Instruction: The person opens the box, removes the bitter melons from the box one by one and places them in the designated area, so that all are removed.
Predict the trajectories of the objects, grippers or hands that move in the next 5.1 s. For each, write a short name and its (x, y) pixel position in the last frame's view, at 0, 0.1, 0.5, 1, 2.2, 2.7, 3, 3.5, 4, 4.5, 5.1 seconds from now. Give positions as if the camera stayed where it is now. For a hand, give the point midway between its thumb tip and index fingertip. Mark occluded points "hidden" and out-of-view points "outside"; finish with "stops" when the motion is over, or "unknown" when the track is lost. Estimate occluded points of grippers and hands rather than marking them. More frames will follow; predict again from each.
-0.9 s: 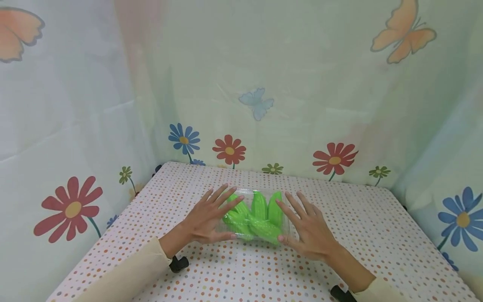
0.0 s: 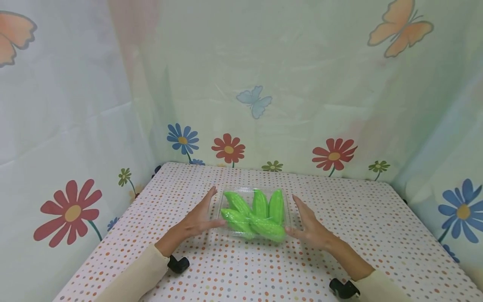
left hand: (231, 202) (231, 203) (231, 208) (231, 210) (232, 222) (230, 228) (230, 227) (231, 217) (225, 196) (225, 193) (233, 187)
right hand: (299, 211) (300, 211) (301, 214) (297, 220) (299, 226) (298, 234) (300, 236) (304, 225) (306, 206) (307, 195) (307, 186)

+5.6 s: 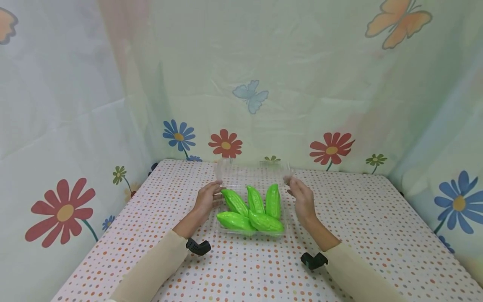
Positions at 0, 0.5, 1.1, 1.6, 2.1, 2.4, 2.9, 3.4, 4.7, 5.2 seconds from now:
green bitter melon: (273, 202) (273, 202) (273, 202) (273, 202) (273, 202) (273, 202) (273, 202) (273, 202) (266, 209) (265, 209)
right hand: (298, 179) (296, 175) (294, 185) (292, 188) (291, 191) (291, 192) (295, 191) (288, 192) (274, 200) (274, 200)

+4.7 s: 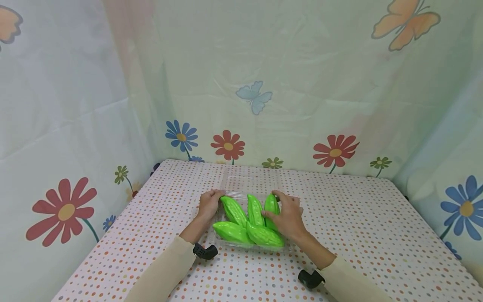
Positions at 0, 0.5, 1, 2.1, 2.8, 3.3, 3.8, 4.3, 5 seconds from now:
green bitter melon: (272, 212) (271, 212) (272, 210) (276, 201) (283, 198) (289, 198) (294, 198) (298, 199) (299, 203)
right hand: (277, 202) (277, 203) (281, 200) (290, 186) (299, 181) (299, 181) (302, 180) (305, 182) (307, 187)

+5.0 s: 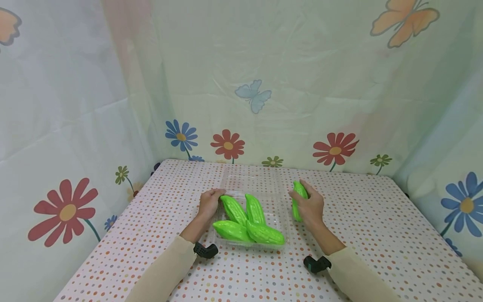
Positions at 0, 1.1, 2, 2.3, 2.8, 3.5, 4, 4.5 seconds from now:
green bitter melon: (299, 201) (298, 202) (294, 206) (293, 206) (287, 206) stops

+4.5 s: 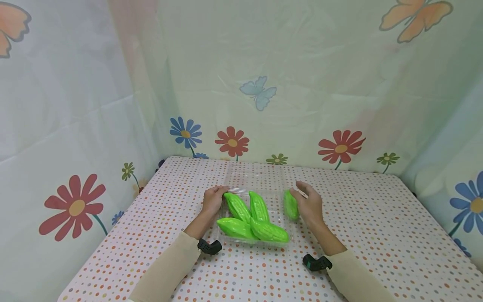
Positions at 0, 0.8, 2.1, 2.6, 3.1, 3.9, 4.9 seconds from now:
right hand: (305, 184) (284, 192) (273, 223) (271, 227) (269, 229) stops

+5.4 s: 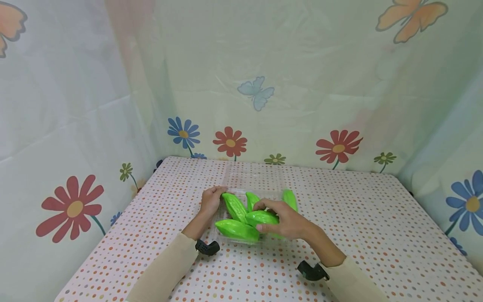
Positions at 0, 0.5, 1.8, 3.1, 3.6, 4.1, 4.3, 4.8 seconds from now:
green bitter melon: (266, 222) (268, 221) (277, 206) (299, 192) (304, 193) (306, 195) (306, 198) (305, 202)
right hand: (264, 221) (267, 216) (278, 200) (306, 181) (314, 181) (316, 183) (315, 185) (315, 190)

